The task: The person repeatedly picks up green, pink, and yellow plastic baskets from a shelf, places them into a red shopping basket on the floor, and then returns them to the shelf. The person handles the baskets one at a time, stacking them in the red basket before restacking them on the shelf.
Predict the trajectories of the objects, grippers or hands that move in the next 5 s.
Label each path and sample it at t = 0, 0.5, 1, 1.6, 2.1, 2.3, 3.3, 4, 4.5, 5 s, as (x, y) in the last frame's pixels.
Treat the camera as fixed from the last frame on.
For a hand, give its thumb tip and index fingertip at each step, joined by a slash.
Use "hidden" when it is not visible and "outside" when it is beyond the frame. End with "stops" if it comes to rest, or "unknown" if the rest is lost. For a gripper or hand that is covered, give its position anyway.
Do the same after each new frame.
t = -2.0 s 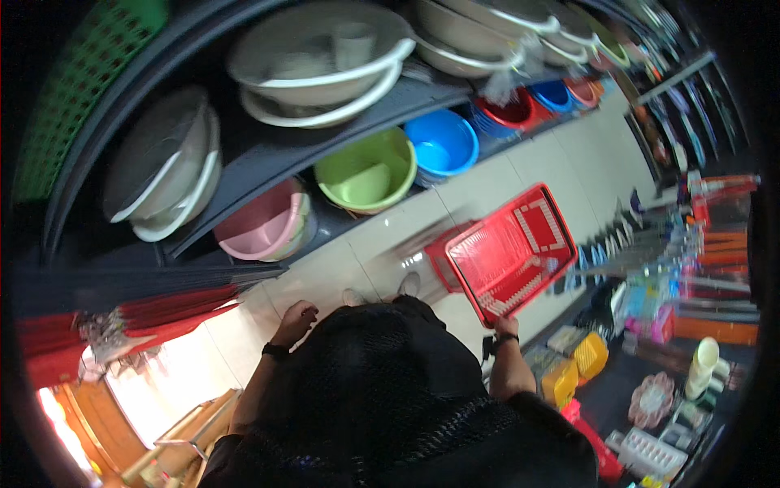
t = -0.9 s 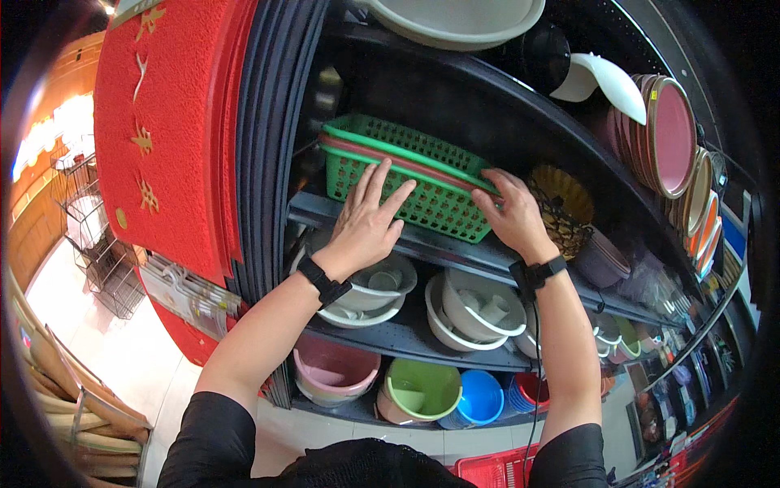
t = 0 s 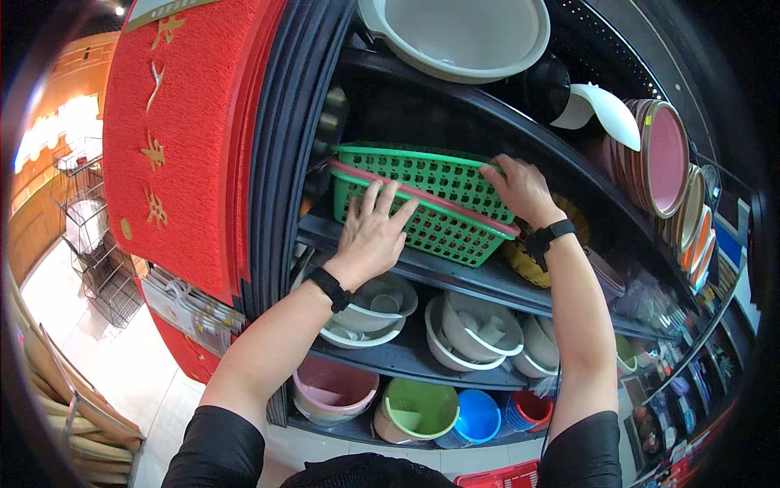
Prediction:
green perforated plastic basket: (424, 178) (444, 153) (456, 214) (456, 386) (501, 457) (508, 473) (522, 472) outside outside outside
left hand: (400, 236)/(412, 201) (403, 235)/(409, 201) (300, 248)/(350, 232) (339, 371)/(363, 361) (434, 435)/(437, 437) (451, 445)/(451, 451) (461, 457)/(464, 455) (456, 468)/(448, 465) (376, 463)/(373, 465) (385, 472)/(382, 474)
right hand: (481, 177)/(495, 169) (505, 174)/(524, 160) (540, 291)/(562, 279) (535, 444)/(558, 434) outside outside outside outside outside outside

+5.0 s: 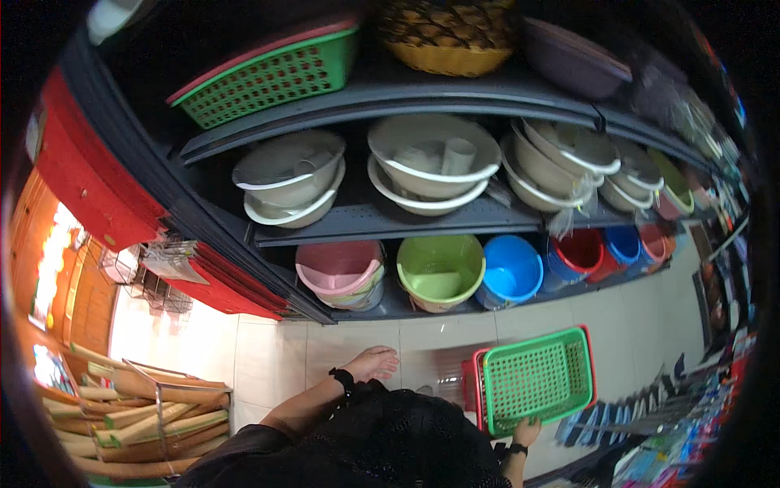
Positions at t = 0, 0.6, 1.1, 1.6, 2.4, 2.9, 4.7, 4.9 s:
green perforated plastic basket: (536, 379) (481, 381) stops
pink perforated plastic basket: (262, 51) (262, 51) (262, 51) (258, 57) (242, 30) (182, 80) (515, 372) (527, 379)
left hand: (395, 352)/(396, 355) (359, 302)/(365, 297) (265, 124)/(248, 89) (283, 120)/(274, 87) (279, 124)/(275, 96) (259, 144)/(255, 125) (432, 307)/(450, 324) (458, 352)/(468, 347)
right hand: (525, 418)/(537, 418) (485, 279)/(485, 277) (308, 43)/(314, 23) (308, 30)/(328, 26) outside (297, 41)/(291, 7) (534, 429)/(548, 419) (544, 429)/(556, 419)

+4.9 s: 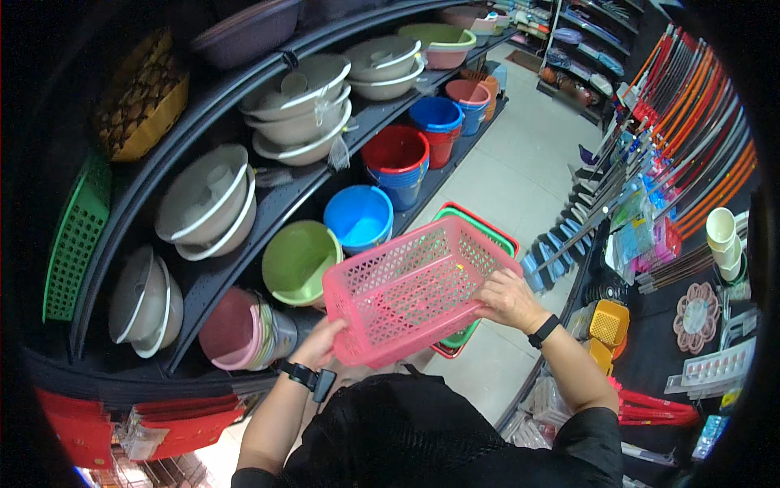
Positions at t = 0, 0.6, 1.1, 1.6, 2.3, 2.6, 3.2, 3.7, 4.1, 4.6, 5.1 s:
pink perforated plastic basket: (417, 290) (422, 272) (449, 275) (455, 274) (462, 267) (468, 253) stops
green perforated plastic basket: (76, 238) (76, 238) (76, 238) (76, 238) (76, 238) (76, 238) (73, 245) (51, 271) (115, 343) (235, 360) (294, 341)
left hand: (349, 319)/(357, 308) (383, 312)/(377, 294) (340, 336)/(341, 331) (326, 393)/(330, 392) (316, 375)/(320, 372) (261, 360)/(262, 352) (267, 392)/(270, 387) (210, 379)/(220, 364) (151, 409)/(151, 376) (200, 423)/(210, 393) (227, 387)/(250, 360)
right hand: (480, 311)/(479, 296) (449, 305)/(453, 295) (481, 300)/(483, 291) (474, 318)/(498, 302) (461, 288)/(461, 281) (300, 263)/(299, 259) (87, 223)/(73, 193) (55, 244)/(56, 213) (135, 322)/(107, 300) (337, 354)/(313, 356) (387, 355)/(373, 346)

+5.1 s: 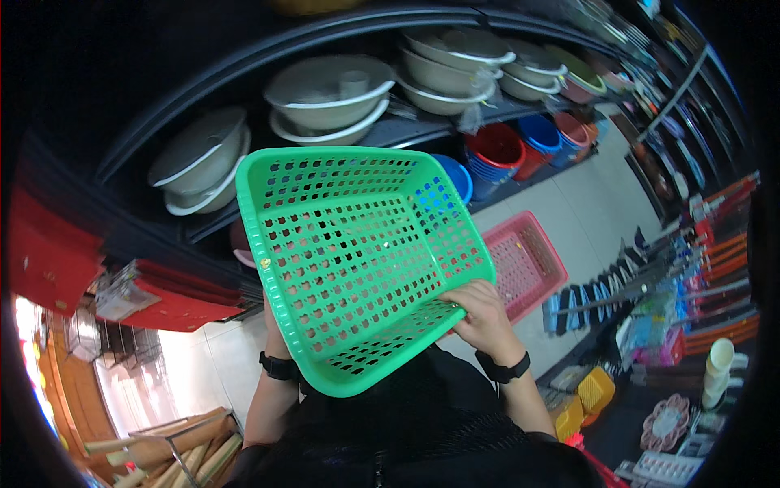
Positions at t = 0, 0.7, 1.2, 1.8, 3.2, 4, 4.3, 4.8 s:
green perforated plastic basket: (360, 262) (469, 268) (499, 265) (501, 270) (506, 270) (450, 236) (400, 232) (376, 234)
left hand: (266, 279)/(303, 261) (334, 272)/(350, 267) (324, 299)/(337, 298) (326, 303)/(336, 302) (347, 301)/(356, 299) (414, 252)/(402, 239) (394, 253)/(386, 229) (343, 265)/(336, 240)
right hand: (451, 312)/(445, 298) (489, 323)/(482, 316) (526, 309)/(520, 302) (534, 302)/(535, 288) (479, 316)/(485, 315) (496, 273)/(500, 264) (424, 286)/(429, 255) (404, 324)/(397, 294)

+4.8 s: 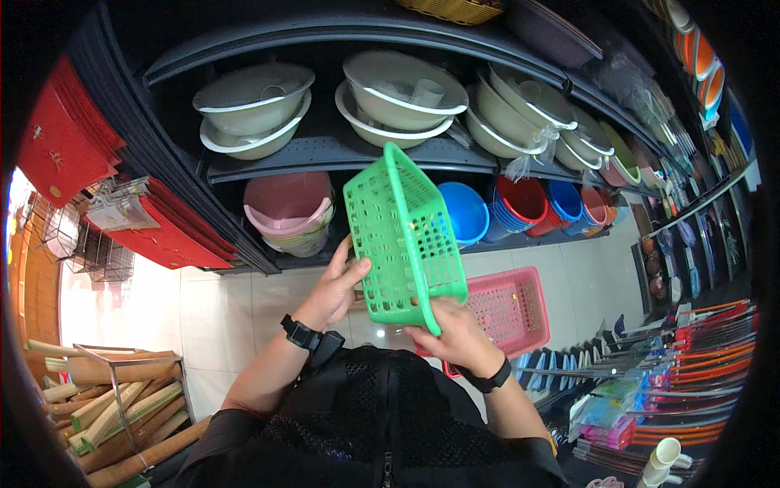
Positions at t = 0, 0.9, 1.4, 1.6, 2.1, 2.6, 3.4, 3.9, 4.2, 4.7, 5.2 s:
green perforated plastic basket: (405, 242) (411, 240) (403, 229) (405, 226) (360, 204) (270, 60) outside outside outside stops
left hand: (366, 260)/(362, 233) (330, 255)/(347, 234) (316, 260)/(332, 226) (319, 261)/(333, 226) (268, 255)/(281, 234) (162, 162)/(195, 130) (251, 263)/(263, 262) (270, 275)/(282, 275) (270, 281)/(281, 280) (278, 280)/(287, 281) (295, 282)/(301, 281)
right hand: (408, 335)/(411, 305) (372, 352)/(349, 314) (475, 312)/(481, 289) (475, 315)/(477, 297) (475, 291)/(474, 286) (461, 133)/(472, 114) outside outside outside outside (421, 294)/(422, 293)

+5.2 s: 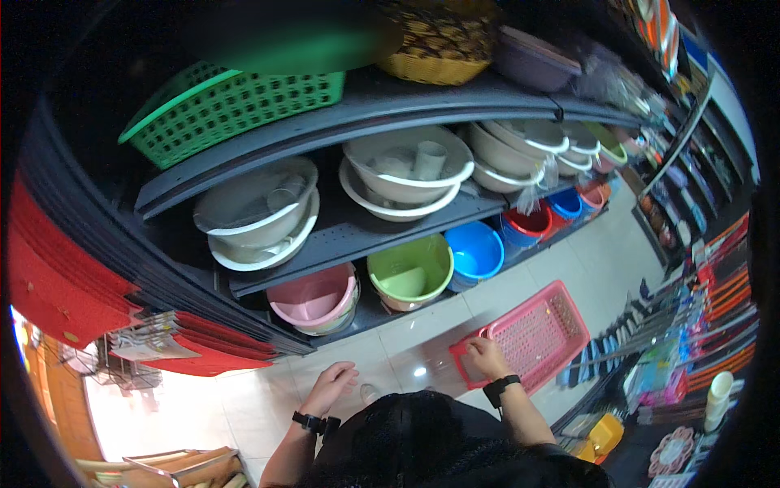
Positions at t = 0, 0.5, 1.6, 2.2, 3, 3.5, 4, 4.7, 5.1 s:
pink perforated plastic basket: (534, 338) (534, 338) (538, 338) (545, 335) (544, 302) (505, 306) (498, 313) (466, 308) (454, 300)
left hand: (353, 370)/(356, 366) (394, 380)/(396, 380) (427, 378)/(429, 379) (428, 379)/(429, 379) (532, 367)/(516, 305) (501, 365)/(471, 314) (458, 357)/(433, 316) (322, 390)/(325, 346) (296, 408)/(288, 351)
right hand: (470, 344)/(469, 342) (491, 377)/(502, 367) (496, 378)/(502, 378) (517, 370)/(521, 366) (553, 313)/(545, 309) (497, 306)/(483, 295) (463, 325)/(446, 318) (552, 331)/(544, 309) (552, 334)/(541, 296)

